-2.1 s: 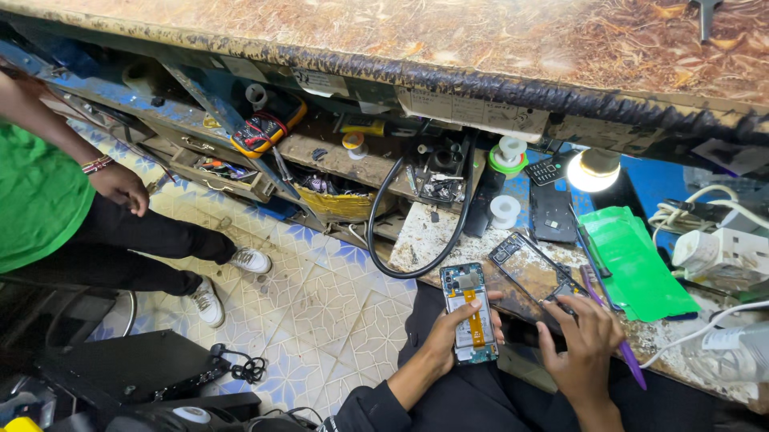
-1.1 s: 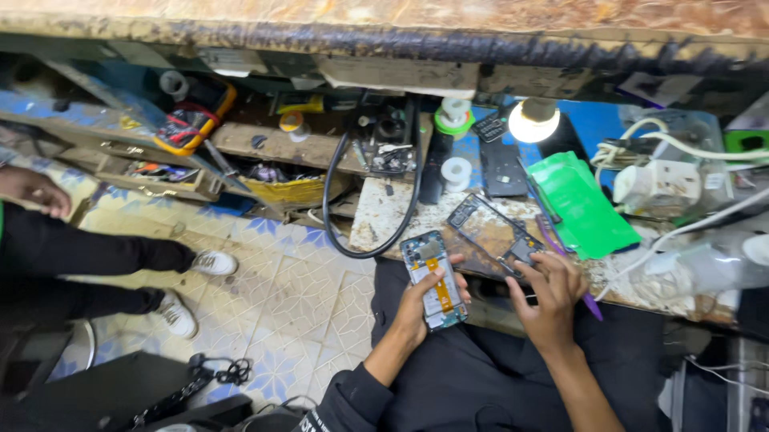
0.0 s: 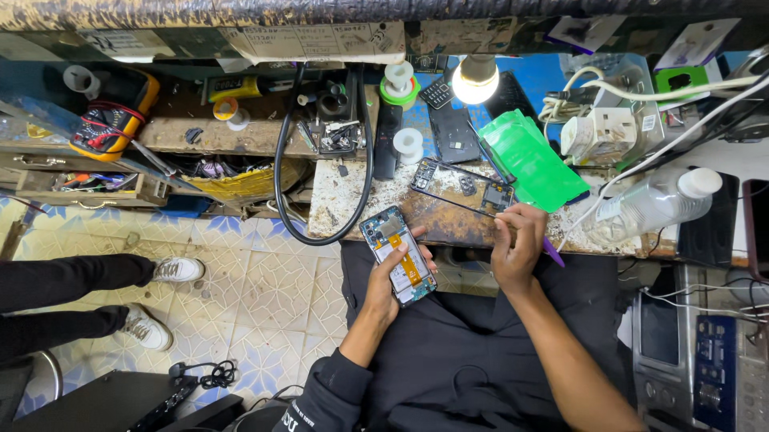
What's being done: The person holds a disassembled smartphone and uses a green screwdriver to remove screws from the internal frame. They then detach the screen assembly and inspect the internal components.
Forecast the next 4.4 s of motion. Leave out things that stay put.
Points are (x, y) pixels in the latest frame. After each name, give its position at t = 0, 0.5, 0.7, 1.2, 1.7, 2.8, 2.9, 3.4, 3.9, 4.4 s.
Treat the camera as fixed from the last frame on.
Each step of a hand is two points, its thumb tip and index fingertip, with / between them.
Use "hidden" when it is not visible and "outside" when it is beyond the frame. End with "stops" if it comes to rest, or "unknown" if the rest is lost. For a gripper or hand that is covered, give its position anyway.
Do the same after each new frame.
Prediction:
opened smartphone with exposed battery: (399, 256) (398, 254) (397, 255) (403, 256) (421, 267) (382, 248) (382, 249) (384, 249) (388, 250) (378, 253)
black phone midframe: (463, 188) (467, 204) (479, 215) (472, 273) (431, 274) (405, 236) (405, 236) (405, 236) (408, 243) (423, 234)
left hand: (408, 252)/(423, 235) (401, 248)/(423, 232) (396, 245)/(422, 232) (417, 257)/(430, 240) (445, 284)/(445, 260) (408, 248)/(405, 236) (408, 250)/(407, 236) (413, 254)/(406, 237) (420, 258)/(409, 236) (394, 257)/(396, 229)
right hand: (500, 227)/(500, 223) (519, 239)/(517, 231) (518, 240)/(520, 231) (482, 251)/(471, 245) (435, 243)/(428, 238) (410, 263)/(411, 242) (410, 264)/(411, 242) (411, 272)/(404, 244) (418, 264)/(411, 245) (434, 246)/(434, 225)

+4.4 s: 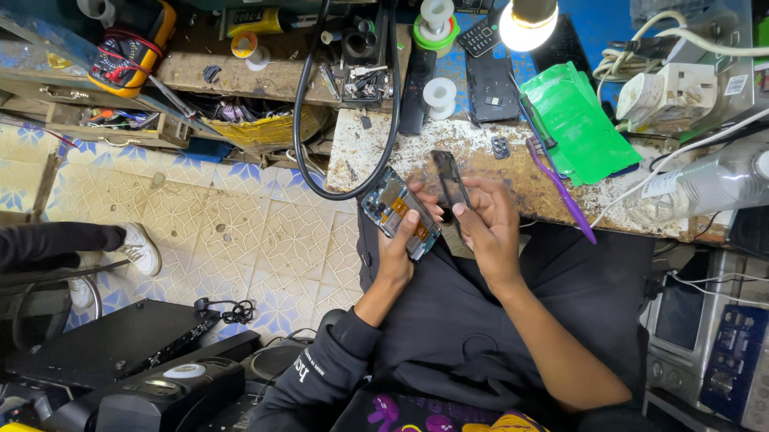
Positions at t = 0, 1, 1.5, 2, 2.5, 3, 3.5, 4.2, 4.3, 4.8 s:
black phone midframe: (453, 198) (444, 208) (444, 207) (438, 213) (438, 212) (438, 216) (436, 215) (441, 211) (445, 209) (415, 219)
left hand: (417, 219)/(421, 190) (433, 232)/(423, 188) (430, 228)/(421, 186) (419, 221)/(410, 182) (422, 222)/(412, 182) (416, 223)/(409, 183) (412, 225)/(406, 186) (392, 216)/(414, 186) (380, 220)/(419, 194) (379, 221)/(422, 204)
right hand: (461, 212)/(464, 188) (450, 216)/(452, 191) (447, 213)/(451, 191) (441, 215)/(444, 200) (440, 216)/(445, 199) (440, 218)/(443, 202) (439, 223)/(442, 206) (447, 210)/(451, 197) (449, 211)/(456, 194) (416, 248)/(424, 235)

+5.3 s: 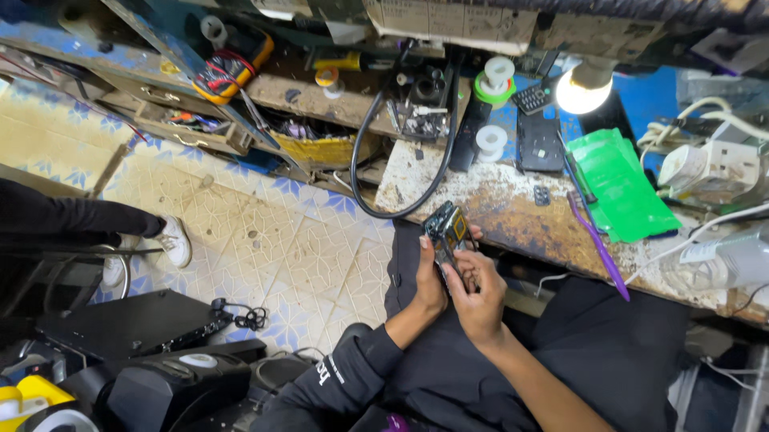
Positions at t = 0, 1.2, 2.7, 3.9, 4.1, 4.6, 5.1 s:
opened smartphone with exposed battery: (445, 242) (453, 244) (461, 242) (456, 246) (462, 257) (476, 268) (480, 273)
black phone midframe: (453, 242) (461, 241) (461, 240) (456, 245) (462, 257) (476, 268) (480, 273)
left hand: (423, 244)/(467, 230) (437, 239)/(483, 228) (430, 240)/(481, 226) (443, 237)/(472, 218) (457, 231)/(486, 228) (479, 246)/(475, 254) (473, 239)/(482, 270)
right hand: (449, 270)/(460, 256) (454, 261)/(460, 244) (448, 258)/(452, 245) (449, 260)/(446, 255) (486, 241)/(490, 229) (493, 239)/(498, 219) (500, 236)/(499, 228)

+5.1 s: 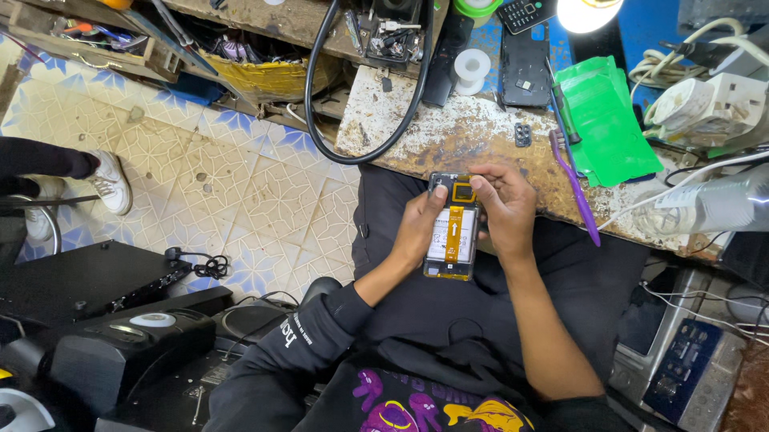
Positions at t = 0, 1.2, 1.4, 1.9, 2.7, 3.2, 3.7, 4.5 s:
opened smartphone with exposed battery: (453, 226) (465, 220) (465, 220) (479, 215) (452, 182) (491, 164) (441, 134) (450, 129)
black phone midframe: (453, 226) (465, 220) (465, 220) (479, 215) (452, 182) (491, 164) (441, 134) (450, 129)
left hand: (448, 190)/(456, 224) (446, 200)/(458, 226) (447, 205)/(462, 219) (461, 206)/(464, 229) (426, 189)/(433, 217) (462, 213)/(468, 222) (425, 191)/(436, 200) (441, 195)/(448, 205)
right hand: (475, 184)/(475, 174) (502, 178)/(487, 191) (501, 180)/(488, 189) (518, 171)/(497, 185) (484, 181)/(470, 206) (523, 171)/(510, 198) (468, 186)/(465, 219) (482, 182)/(461, 202)

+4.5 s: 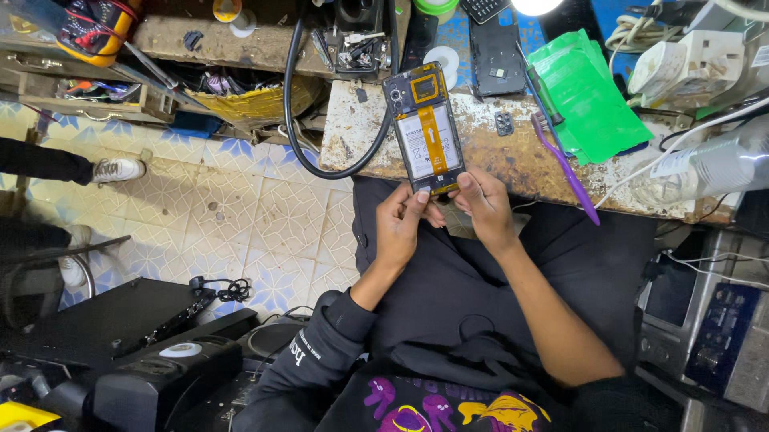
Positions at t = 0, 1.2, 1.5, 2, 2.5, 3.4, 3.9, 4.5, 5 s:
opened smartphone with exposed battery: (425, 131) (418, 140) (415, 143) (414, 144) (414, 145) (374, 185) (378, 185) stops
black phone midframe: (425, 131) (418, 140) (415, 143) (414, 144) (414, 145) (374, 185) (378, 185) stops
left hand: (426, 197)/(435, 206) (419, 206)/(432, 211) (416, 207)/(431, 211) (414, 208)/(430, 212) (414, 208)/(431, 209) (344, 192)/(346, 163) (353, 195)/(356, 173) (355, 197)/(358, 184) (356, 194)/(358, 173)
right hand: (465, 178)/(449, 201) (461, 189)/(448, 207) (462, 191)/(453, 214) (460, 193)/(454, 219) (459, 191)/(460, 220) (422, 211)/(441, 228) (428, 211)/(441, 223) stops

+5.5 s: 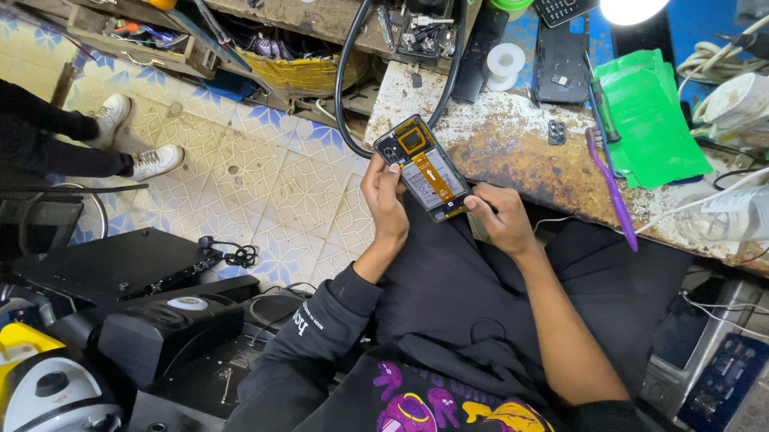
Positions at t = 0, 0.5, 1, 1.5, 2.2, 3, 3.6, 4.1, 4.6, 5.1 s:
opened smartphone with exposed battery: (423, 169) (422, 170) (423, 169) (425, 166) (425, 167) (421, 171) (425, 170) (441, 181) (431, 172) (444, 180)
black phone midframe: (423, 169) (422, 170) (423, 169) (425, 166) (425, 167) (421, 171) (425, 170) (441, 181) (431, 172) (444, 180)
left hand: (392, 178)/(396, 157) (393, 177)/(395, 155) (396, 176)/(398, 154) (390, 177)/(399, 160) (394, 177)/(399, 157) (391, 180)/(394, 161) (396, 176)/(402, 155) (412, 178)/(420, 159) (401, 170)/(407, 149) (413, 173)/(422, 155)
right hand: (470, 201)/(478, 221) (469, 201)/(478, 220) (469, 202)/(480, 221) (471, 199)/(481, 220) (470, 199)/(478, 220) (466, 201)/(476, 220) (467, 203)/(477, 221) (474, 200)/(480, 225) (476, 198)/(480, 225) (485, 193)/(478, 208)

